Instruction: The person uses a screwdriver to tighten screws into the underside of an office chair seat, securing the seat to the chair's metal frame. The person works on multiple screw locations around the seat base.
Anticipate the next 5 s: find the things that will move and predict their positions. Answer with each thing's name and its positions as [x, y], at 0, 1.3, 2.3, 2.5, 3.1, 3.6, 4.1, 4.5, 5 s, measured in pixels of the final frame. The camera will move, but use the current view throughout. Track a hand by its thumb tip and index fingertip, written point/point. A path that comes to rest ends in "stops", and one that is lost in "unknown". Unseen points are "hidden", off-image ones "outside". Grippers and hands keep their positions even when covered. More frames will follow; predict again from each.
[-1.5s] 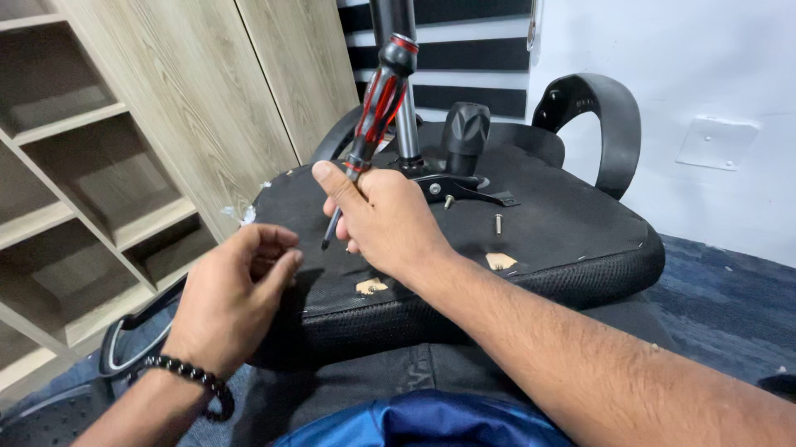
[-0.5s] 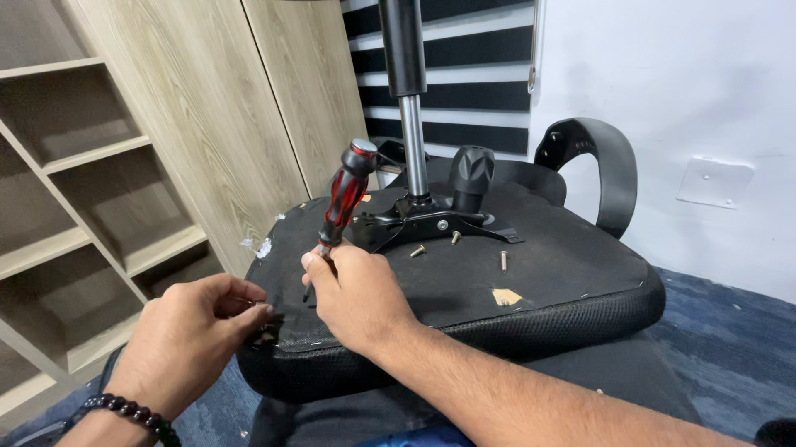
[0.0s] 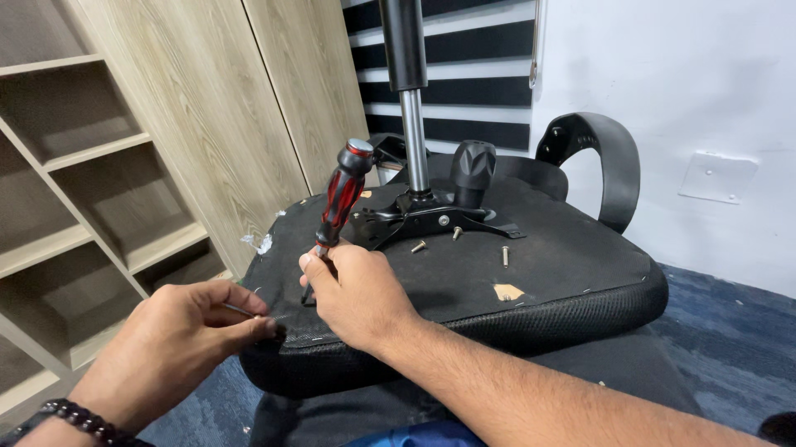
red and black screwdriver: [335, 217] [266, 205] [228, 200] [233, 198] [207, 198] [185, 205] [217, 199] [237, 198] [251, 200]
long metal screw: [239, 310] hidden [263, 340] stops
left hand: [268, 326]/[256, 326] [260, 326]/[254, 331] [265, 315]/[256, 325] [258, 314]/[262, 322] [253, 316]/[268, 315] [255, 317]/[274, 319] [251, 312]/[255, 317] [247, 311]/[261, 322] [259, 322]/[262, 318]
right hand: [304, 257]/[309, 283] [241, 249]/[255, 274] [230, 255]/[255, 268] [231, 254]/[255, 269] [215, 259]/[240, 265] [213, 272]/[218, 284] [229, 268]/[245, 270] [242, 270]/[240, 251] [244, 268]/[252, 264]

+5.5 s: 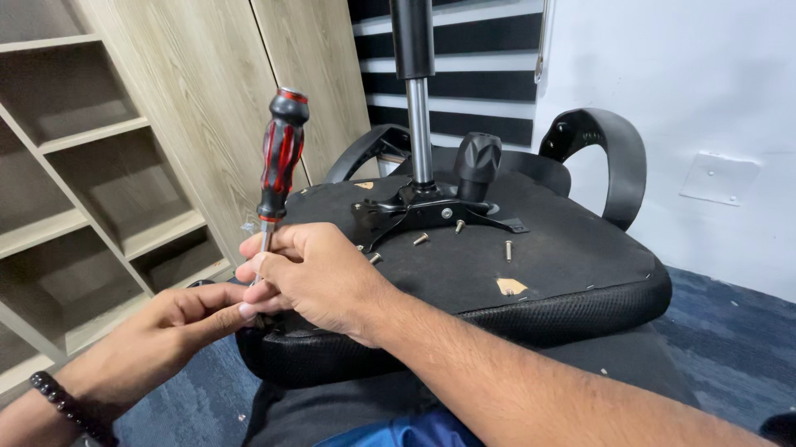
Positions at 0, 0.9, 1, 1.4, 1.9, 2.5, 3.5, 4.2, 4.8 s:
red and black screwdriver: [275, 189] [305, 223] [310, 213] [360, 208] [262, 153] [276, 201] [237, 188] [194, 200] [175, 206]
right hand: [260, 259]/[250, 253] [276, 241]/[280, 235] [278, 239]/[283, 235] [363, 160]/[361, 183] [207, 182]/[255, 249] [217, 219]/[263, 284] [224, 253]/[229, 282] [227, 271]/[234, 261] [215, 262]/[218, 254]

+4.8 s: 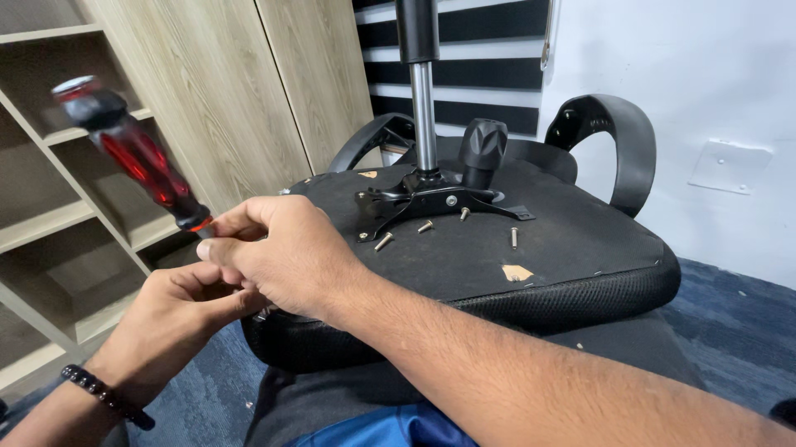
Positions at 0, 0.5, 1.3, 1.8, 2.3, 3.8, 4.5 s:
red and black screwdriver: [168, 192] [195, 177] [210, 178] [213, 179] [250, 179] [219, 181] [210, 183]
left hand: [253, 295]/[261, 293] [253, 304]/[260, 294] [256, 295]/[272, 283] [258, 300]/[266, 277] [257, 291]/[266, 267] [256, 299]/[263, 286] [263, 303]/[273, 280]
right hand: [210, 249]/[214, 241] [226, 237]/[213, 234] [234, 247]/[229, 244] [229, 249]/[223, 238] [244, 239]/[248, 232] [229, 244]/[226, 243] [236, 247]/[238, 243]

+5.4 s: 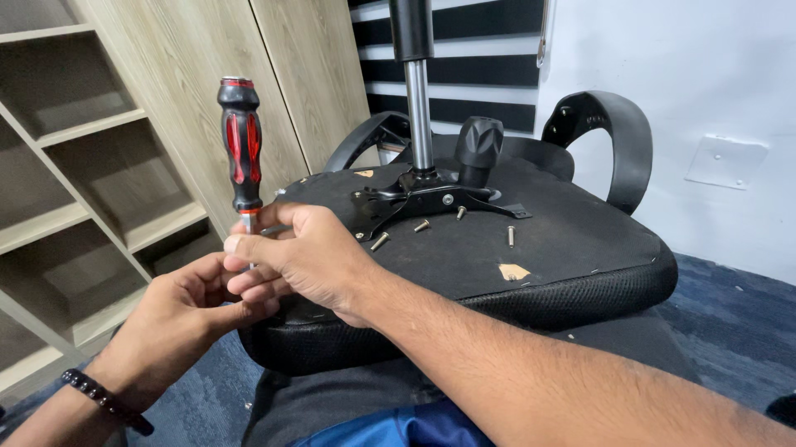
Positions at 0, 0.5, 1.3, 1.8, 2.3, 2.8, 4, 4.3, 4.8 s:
red and black screwdriver: [246, 181] [238, 186] [237, 185] [250, 184] [219, 190] [244, 185] [240, 185] [242, 186] [235, 188]
left hand: [259, 295]/[266, 275] [262, 296]/[268, 279] [256, 298]/[266, 274] [264, 299]/[273, 282] [260, 309]/[267, 290] [277, 298]/[277, 291] [264, 292]/[274, 289] [264, 294]/[276, 290] [269, 295]/[269, 297]
right hand: [236, 243]/[241, 236] [234, 245]/[249, 240] [236, 242]/[241, 239] [240, 237]/[251, 244] [232, 250]/[242, 245] [241, 233]/[237, 247] [233, 242]/[245, 253] stops

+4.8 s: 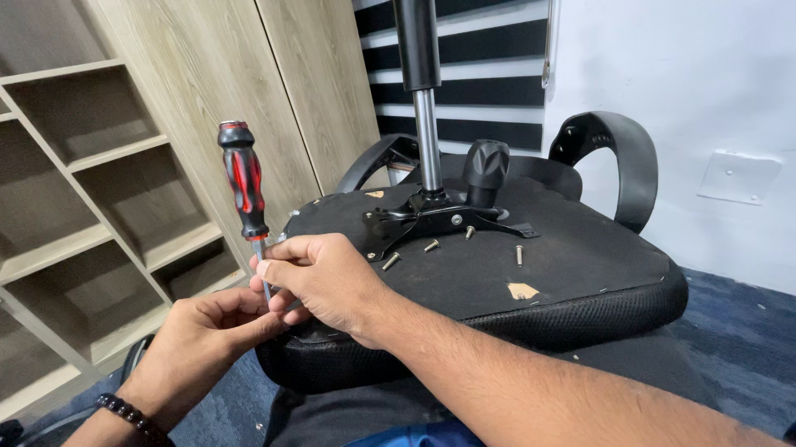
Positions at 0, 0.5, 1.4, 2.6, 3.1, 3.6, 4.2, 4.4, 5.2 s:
red and black screwdriver: [251, 214] [246, 215] [238, 218] [253, 215] [252, 215] [241, 218] [245, 219] [236, 222] [257, 216]
left hand: [281, 315]/[280, 317] [277, 319]/[285, 316] [278, 320]/[280, 301] [278, 319]/[284, 304] [273, 331]/[287, 309] [284, 321]/[287, 303] [271, 333]/[282, 311] [271, 325]/[277, 307] [275, 317]/[279, 297]

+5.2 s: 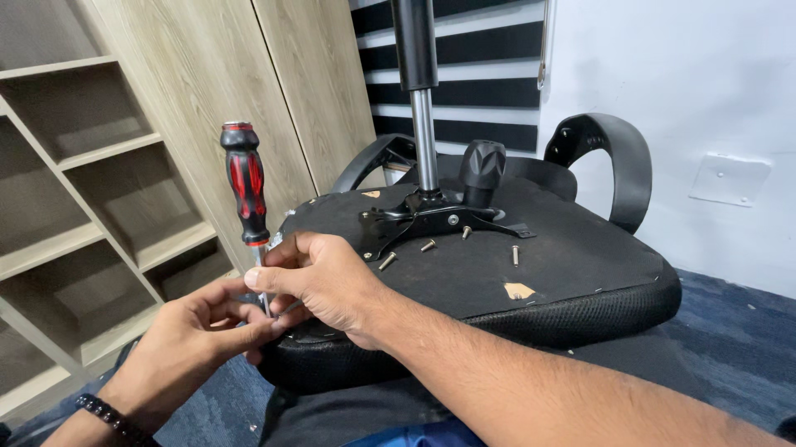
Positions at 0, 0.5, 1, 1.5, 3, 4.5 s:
red and black screwdriver: [252, 217] [263, 220] [253, 223] [275, 221] [278, 218] [239, 226]
left hand: [270, 318]/[274, 299] [270, 328]/[275, 303] [276, 326]/[278, 306] [277, 323]/[282, 323] stops
right hand: [253, 276]/[263, 273] [264, 267]/[253, 266] [248, 278]/[263, 281] [266, 266]/[253, 267] [266, 263]/[259, 277] [255, 281]/[258, 278]

